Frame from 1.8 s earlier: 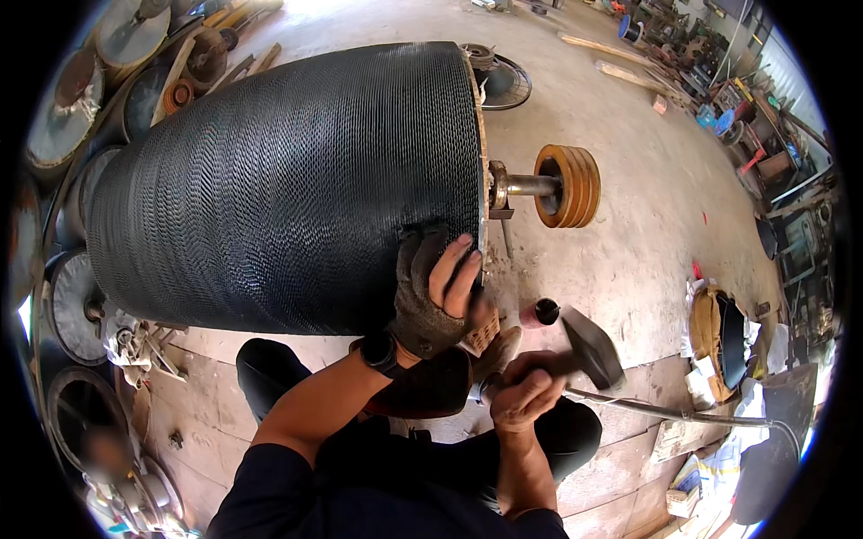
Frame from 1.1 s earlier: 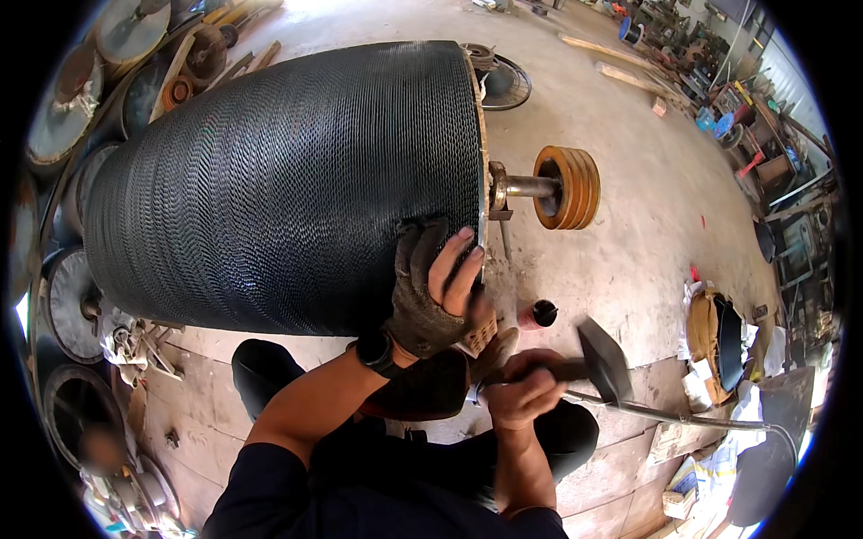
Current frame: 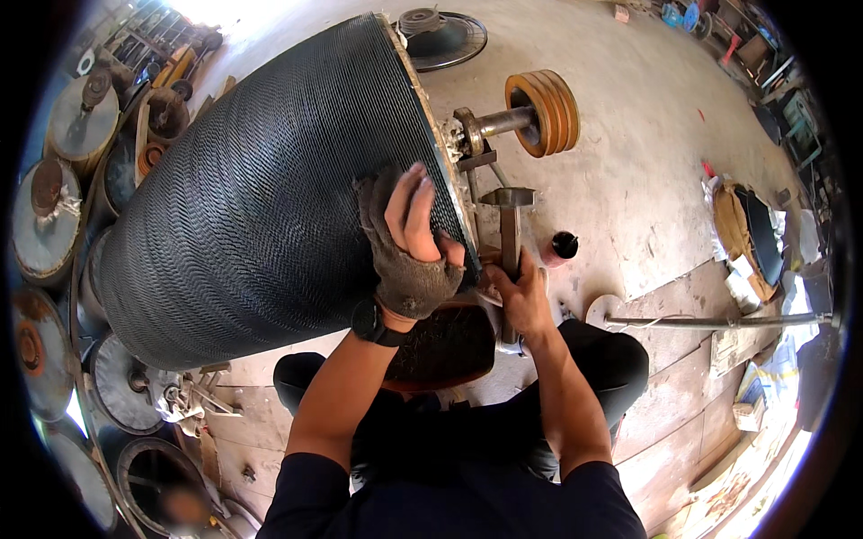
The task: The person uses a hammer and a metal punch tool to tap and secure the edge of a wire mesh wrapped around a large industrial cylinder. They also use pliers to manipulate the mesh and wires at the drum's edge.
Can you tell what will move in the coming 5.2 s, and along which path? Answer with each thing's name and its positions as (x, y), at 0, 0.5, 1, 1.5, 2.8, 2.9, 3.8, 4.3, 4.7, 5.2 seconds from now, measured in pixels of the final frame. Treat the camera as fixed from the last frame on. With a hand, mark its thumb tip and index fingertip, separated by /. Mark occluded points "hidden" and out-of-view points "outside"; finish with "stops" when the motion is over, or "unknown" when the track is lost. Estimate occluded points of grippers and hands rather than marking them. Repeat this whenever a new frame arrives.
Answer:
steel hammer: (510, 245) (511, 244) (507, 243) (518, 239) (513, 249) (513, 252) (517, 251) (553, 256) (490, 262) (491, 260)
large wire-wrapped drum: (283, 209) (275, 225) (278, 221) (287, 226) (302, 201) stops
long serrated wire strip: (471, 263) (470, 262) (478, 271) (477, 269) (491, 273) (491, 273) (491, 277) (484, 282) stops
left hand: (448, 229)/(429, 180) (466, 230)/(423, 157) (460, 213)/(422, 146) (459, 211)/(423, 137) (477, 295)/(465, 279) (479, 290)/(466, 281) (477, 307)/(466, 302) (473, 299)/(471, 292) (471, 294)/(467, 290) (467, 292)/(455, 283)
right hand: (493, 267)/(495, 258) (493, 255)/(497, 257) (490, 259)/(493, 253) (502, 255)/(501, 253) (482, 275)/(496, 266) (483, 276)/(496, 267) (487, 282)/(500, 278) (526, 265)/(535, 267) (484, 291)/(494, 281) (473, 289)/(490, 281)

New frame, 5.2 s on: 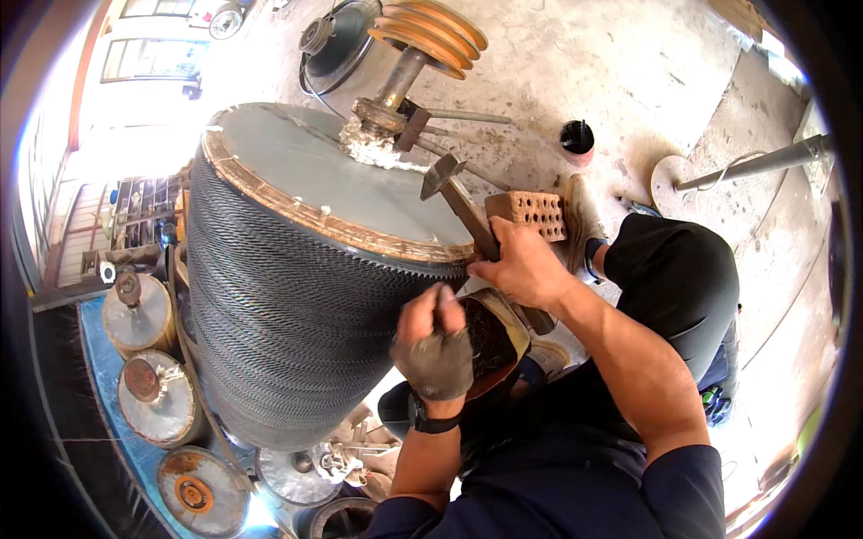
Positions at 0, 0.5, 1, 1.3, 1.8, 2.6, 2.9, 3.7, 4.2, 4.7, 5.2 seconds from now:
green-handled cutting pliers: (639, 208) (639, 208) (639, 208) (639, 208) (639, 208) (639, 208) (639, 208) (641, 202) (363, 288) (286, 398) (293, 399)
long serrated wire strip: (452, 274) (448, 270) (446, 277) (445, 280) (433, 279) (440, 279) (431, 290) (464, 263) (450, 242) stops
left hand: (446, 292)/(435, 286) (353, 270)/(327, 261) (336, 272)/(309, 262) (333, 281)/(309, 279) (451, 278)/(447, 264) (455, 290)/(443, 269) (459, 314)/(437, 287) (481, 281)/(473, 264) (471, 263)/(472, 250) (491, 268)/(474, 258) (487, 276)/(472, 259)
right hand: (473, 271)/(492, 247) (467, 267)/(492, 247) (473, 273)/(493, 251) (474, 275)/(489, 254) (469, 274)/(489, 253) (634, 252)/(643, 253) (631, 248)/(643, 245) (651, 208)/(661, 206) (617, 147)/(593, 130) (560, 213)/(501, 215) (543, 230)/(528, 211)

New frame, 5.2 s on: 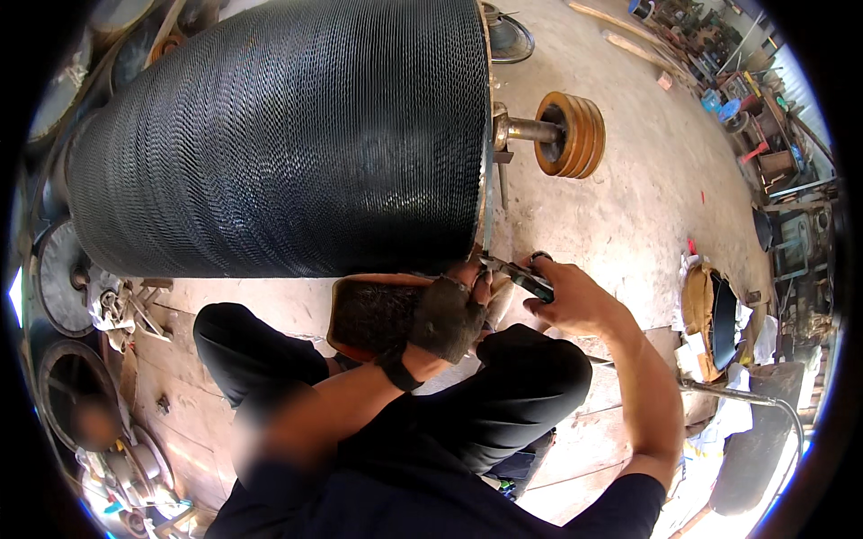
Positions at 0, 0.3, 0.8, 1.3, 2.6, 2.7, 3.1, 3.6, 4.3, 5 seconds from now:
green-handled cutting pliers: (520, 276) (536, 276) (542, 231) (538, 259) (595, 337) (602, 344) (631, 353) (710, 359) (663, 362) (668, 407)
long serrated wire strip: (481, 248) (497, 247) (515, 232) (484, 261) (500, 263) (501, 265) (564, 271) (578, 271) (587, 294) (570, 307)
left hand: (488, 291)/(487, 273) (463, 225)/(493, 205) (456, 229)/(491, 213) (467, 228)/(491, 209) (507, 332)/(531, 288) (532, 336)/(548, 290) (551, 291)/(558, 274) (566, 292)/(567, 285) (578, 306)/(578, 299) (579, 319)/(574, 300)
right hand: (540, 300)/(538, 282) (554, 293)/(553, 278) (574, 232)/(567, 212) (563, 318)/(548, 300) (589, 363)/(588, 329) (586, 365)/(586, 333) (614, 335)/(579, 336) (595, 357)/(601, 308) (604, 366)/(600, 340) (569, 412)/(558, 361)

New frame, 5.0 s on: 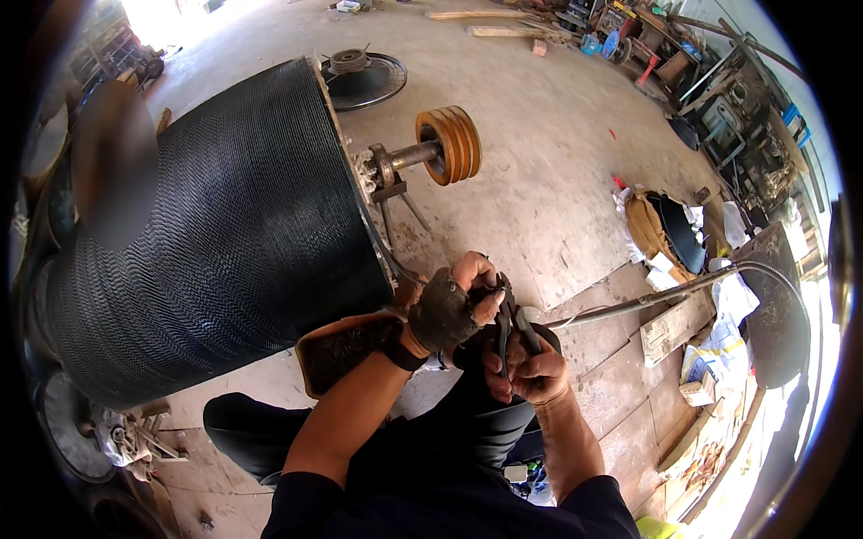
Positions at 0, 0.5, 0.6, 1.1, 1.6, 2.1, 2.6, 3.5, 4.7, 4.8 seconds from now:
green-handled cutting pliers: (511, 321) (534, 302) (541, 296) (542, 257) (488, 289) (521, 253) (518, 257) (520, 287) (533, 289) (547, 273)
long serrated wire strip: (485, 287) (495, 270) (501, 265) (484, 239) (471, 231) (485, 228) (493, 242) (490, 260) (493, 289) (438, 264)
short serrated wire piece: hidden hidden hidden (534, 226) (477, 269) hidden hidden hidden hidden hidden
short serrated wire piece: hidden hidden hidden hidden hidden hidden hidden hidden (519, 268) (551, 245)
left hand: (497, 294)/(487, 280) (497, 283)/(493, 258) (496, 280)/(497, 258) (483, 257)/(484, 225) (466, 250)/(470, 222) (480, 246)/(481, 230) (488, 252)/(488, 239) (496, 264)/(483, 252) (501, 281)/(489, 264) (494, 278)/(482, 258)
right hand: (529, 374)/(497, 335) (549, 360)/(541, 345) (557, 357)/(549, 338) (552, 286)/(549, 274) (495, 305)/(477, 296) (538, 285)/(509, 258) (545, 283)/(523, 257) (537, 339)/(528, 331) (541, 312)/(542, 302) (547, 299)/(550, 286)

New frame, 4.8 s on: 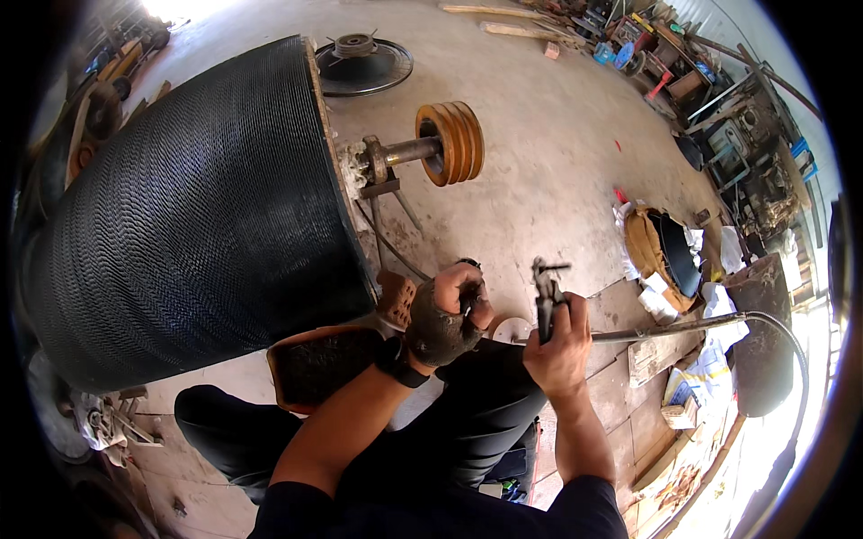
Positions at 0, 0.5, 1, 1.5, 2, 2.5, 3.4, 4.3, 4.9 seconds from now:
green-handled cutting pliers: (546, 296) (478, 297) (490, 331) hidden hidden hidden hidden (498, 349) (498, 349)
long serrated wire strip: (429, 279) (420, 246) (436, 238) (431, 241) (445, 268) (443, 289) (442, 276) (433, 274) (421, 290)
short serrated wire piece: (554, 267) (475, 273) hidden hidden hidden hidden hidden hidden hidden
left hand: (489, 299)/(478, 277) (445, 297)/(451, 275) (466, 301)/(476, 276) (503, 277)/(499, 243) (409, 377)/(418, 362) (352, 386)/(357, 376) (334, 400)/(339, 382) (332, 401)/(339, 391) (334, 403)/(338, 394)
right hand: (543, 324)/(548, 311) (481, 311)/(469, 302) (488, 334)/(490, 323) (473, 283)/(471, 272) (479, 312)/(475, 302) (489, 337)/(486, 331) (463, 314)/(463, 304) (464, 297)/(461, 295) (462, 327)/(461, 326)

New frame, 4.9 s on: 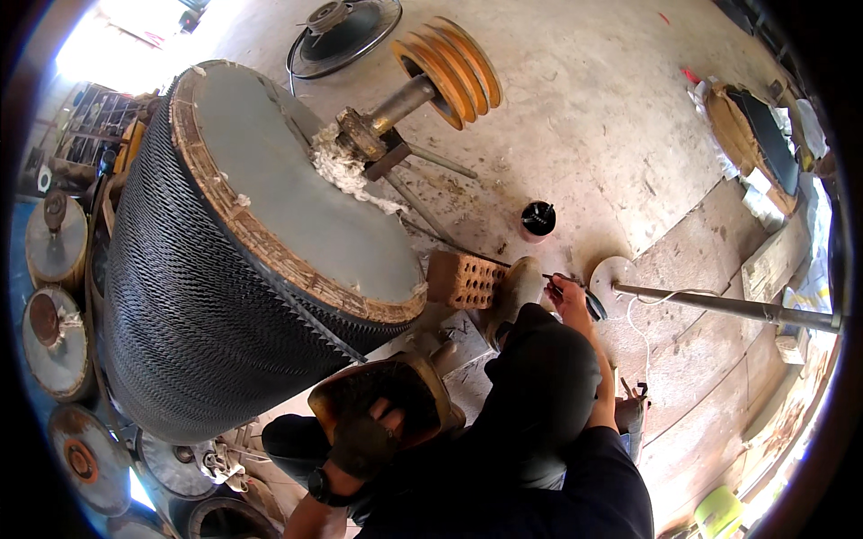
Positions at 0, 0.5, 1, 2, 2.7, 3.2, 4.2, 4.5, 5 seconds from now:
steel hammer: hidden hidden hidden (643, 268) (411, 277) (364, 273) (400, 259) (401, 260) (391, 231)
large wire-wrapped drum: (243, 259) (243, 259) (243, 259) (243, 259) (222, 263) (209, 272) (187, 289) (178, 300) (154, 326)
handful of small nails: hidden hidden (356, 413) (224, 332) hidden hidden hidden hidden hidden
left hand: (398, 425)/(401, 415) (394, 429)/(397, 418) (372, 420)/(371, 409) (247, 308)/(211, 297) (251, 255)/(206, 173) (275, 245)/(196, 166) (291, 261)/(173, 190) (291, 270)/(186, 242) (300, 269)/(189, 239)
right hand: (553, 275)/(552, 273) (561, 277)/(557, 274) (569, 344)/(576, 341) (626, 305)/(634, 299) (418, 330)/(428, 300) (389, 321)/(394, 284) (419, 309)/(428, 290) (422, 311)/(425, 291) (417, 299)/(438, 271)

